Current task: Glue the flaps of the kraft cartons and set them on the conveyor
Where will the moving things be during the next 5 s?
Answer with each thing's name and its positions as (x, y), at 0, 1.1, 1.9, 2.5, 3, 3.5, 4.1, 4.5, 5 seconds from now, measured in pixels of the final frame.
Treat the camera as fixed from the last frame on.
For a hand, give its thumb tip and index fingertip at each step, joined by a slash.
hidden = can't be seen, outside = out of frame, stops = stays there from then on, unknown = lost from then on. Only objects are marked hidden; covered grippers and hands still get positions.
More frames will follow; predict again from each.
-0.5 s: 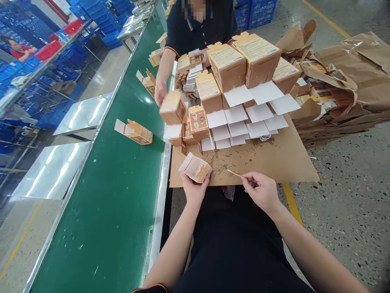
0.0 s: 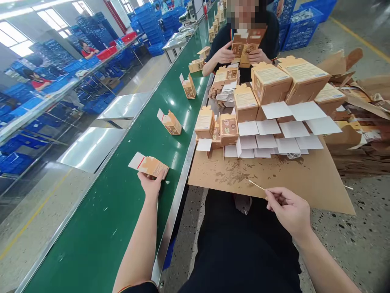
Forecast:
cotton glue swab: (257, 186) (300, 169) (298, 164) (234, 186) (254, 181) (267, 182) (257, 180) (291, 189) (305, 179)
small kraft carton: (151, 167) (184, 118) stops
small kraft carton: (205, 124) (178, 143) (206, 166) (210, 165) (219, 171) (169, 166) (159, 162) (189, 124) (189, 124)
small kraft carton: hidden hidden hidden hidden (204, 123) (204, 123) (204, 123) (204, 123) (187, 127)
left hand: (166, 168)/(146, 169) (183, 146)/(180, 136) (216, 174)/(203, 163) (218, 173)/(203, 163) (225, 181)/(208, 169) (179, 170)/(162, 165) (171, 167)/(152, 163) (164, 154)/(155, 151) (180, 136)/(178, 132)
right hand: (266, 191)/(265, 196) (307, 174)/(307, 179) (302, 171)/(299, 174) (242, 189)/(239, 194) (259, 184)/(258, 191) (271, 187)/(272, 191) (263, 185)/(265, 188) (294, 193)/(298, 198) (312, 184)/(310, 189)

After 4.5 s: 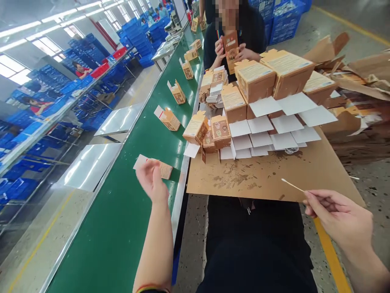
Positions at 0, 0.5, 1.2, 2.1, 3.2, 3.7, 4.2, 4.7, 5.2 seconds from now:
cotton glue swab: (294, 186) (307, 174) (301, 156) (249, 185) (261, 185) (273, 186) (303, 165) (297, 149) (223, 188)
small kraft carton: (196, 128) (177, 135) (204, 172) (213, 173) (152, 172) (177, 114) stops
small kraft carton: (196, 139) (196, 139) (196, 139) (196, 139) (196, 139) (190, 153) (181, 175) (189, 170) (198, 165)
left hand: (158, 165)/(150, 163) (172, 144)/(171, 140) (214, 178)/(200, 168) (226, 183)/(207, 173) (166, 180)/(145, 182) unknown
right hand: (296, 191)/(303, 195) (314, 179)/(313, 184) (302, 164)/(299, 166) (257, 188)/(255, 194) (271, 189)/(273, 193) (283, 192)/(283, 197) (309, 170)/(312, 175) (304, 153)/(305, 158) (232, 191)/(231, 198)

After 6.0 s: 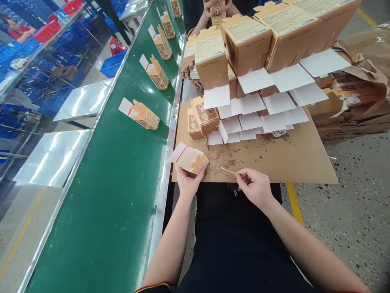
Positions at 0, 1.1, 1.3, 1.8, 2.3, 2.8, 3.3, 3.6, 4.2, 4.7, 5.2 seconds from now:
cotton glue swab: (229, 171) (240, 170) (261, 168) (275, 168) (287, 131) (276, 142) (216, 172) (228, 163) (237, 171) (249, 166) (262, 169)
small kraft carton: (191, 160) (127, 166) (136, 102) stops
small kraft carton: hidden hidden (174, 101) (179, 117) (157, 139) (186, 152) (190, 152) (194, 156) (186, 161) (119, 164) (119, 164)
left hand: (204, 168)/(184, 156) (151, 163)/(127, 163) (147, 172)/(122, 175) (174, 112)/(170, 117) (162, 143)/(160, 136) (198, 162)/(186, 150) (204, 163)/(190, 154) (209, 166)/(192, 155) (197, 166)/(180, 158) (145, 174)/(118, 177) (200, 135)/(206, 113)
right hand: (235, 174)/(235, 180) (248, 172)/(248, 176) (269, 174)/(268, 176) (284, 174)/(282, 177) (291, 136)/(293, 141) (280, 149)/(277, 152) (224, 173)/(223, 180) (235, 167)/(233, 172) (244, 173)/(244, 179) (257, 169)/(256, 173) (272, 174)/(269, 177)

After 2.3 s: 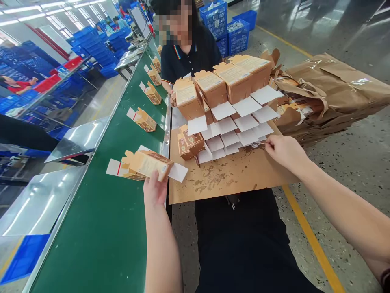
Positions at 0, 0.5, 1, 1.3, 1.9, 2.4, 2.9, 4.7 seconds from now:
cotton glue swab: (263, 142) (256, 152) (211, 188) (221, 177) (229, 183) (238, 176) (249, 178) hidden
small kraft carton: (152, 164) (180, 172) (183, 172) (187, 175) (181, 179) (145, 118) stops
small kraft carton: (183, 146) (183, 146) (183, 146) (183, 146) (183, 146) (183, 146) (186, 147) (180, 185)
left hand: (157, 168)/(155, 162) (193, 180)/(181, 171) (198, 181)/(185, 174) (203, 183)/(186, 175) (192, 185)/(175, 180) (142, 201)/(114, 209) (192, 155)/(194, 136) (177, 188)/(175, 183)
right hand: (268, 145)/(270, 149) (260, 158)/(259, 160) (218, 188)/(218, 194) (227, 180)/(226, 185) (234, 184)/(237, 190) (244, 178)/(246, 183) (256, 180)/(257, 184) unknown

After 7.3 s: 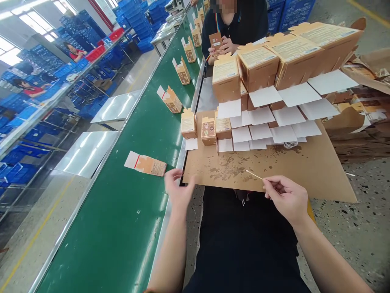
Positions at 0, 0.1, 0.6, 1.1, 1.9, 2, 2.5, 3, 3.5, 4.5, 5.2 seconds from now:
cotton glue swab: (255, 175) (259, 175) (302, 169) (295, 144) (255, 174) (233, 176) (228, 173) (246, 174) (253, 174) (280, 172) (302, 146)
small kraft carton: (208, 130) (208, 130) (202, 158) (198, 160) (190, 167) (195, 163) (196, 162) (211, 165) (157, 164) (177, 103) (177, 103)
small kraft carton: (188, 125) (188, 125) (188, 125) (188, 125) (188, 125) (188, 125) (188, 125) (188, 125) (188, 125) (194, 125) (196, 150)
left hand: (193, 175)/(177, 172) (220, 162)/(207, 155) (194, 188)/(199, 183) unknown
right hand: (262, 179)/(262, 185) (267, 178)/(267, 184) (309, 175)/(310, 180) (298, 147)/(301, 153) (266, 179)/(263, 182) (242, 181)/(239, 186) (236, 177)/(235, 183) (252, 179)/(252, 184) (260, 179)/(259, 185) (291, 177)/(288, 182) (311, 154)/(310, 155)

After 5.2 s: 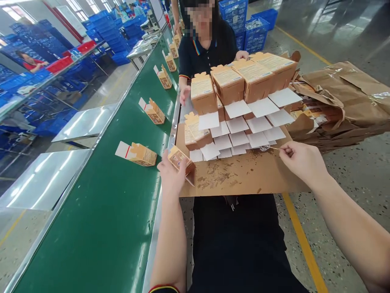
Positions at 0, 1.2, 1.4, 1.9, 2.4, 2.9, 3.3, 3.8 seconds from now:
cotton glue swab: (274, 148) (233, 178) (212, 191) (224, 180) (232, 185) (236, 184) (248, 175) (267, 171)
small kraft carton: (181, 161) (182, 170) (182, 171) (189, 176) (197, 177) (174, 178) (131, 180) (131, 180)
left hand: (184, 159)/(167, 152) (187, 179)/(178, 171) (190, 181)/(182, 171) (200, 187)/(185, 176) (204, 191)/(190, 180) (185, 186)/(167, 180) (141, 194)/(117, 196) (179, 119)/(179, 124)
right hand: (282, 154)/(281, 155) (245, 180)/(242, 184) (218, 193)/(217, 199) (232, 183)/(231, 189) (239, 188)/(239, 195) (245, 187)/(244, 192) (257, 179)/(258, 184) (274, 176)/(274, 180)

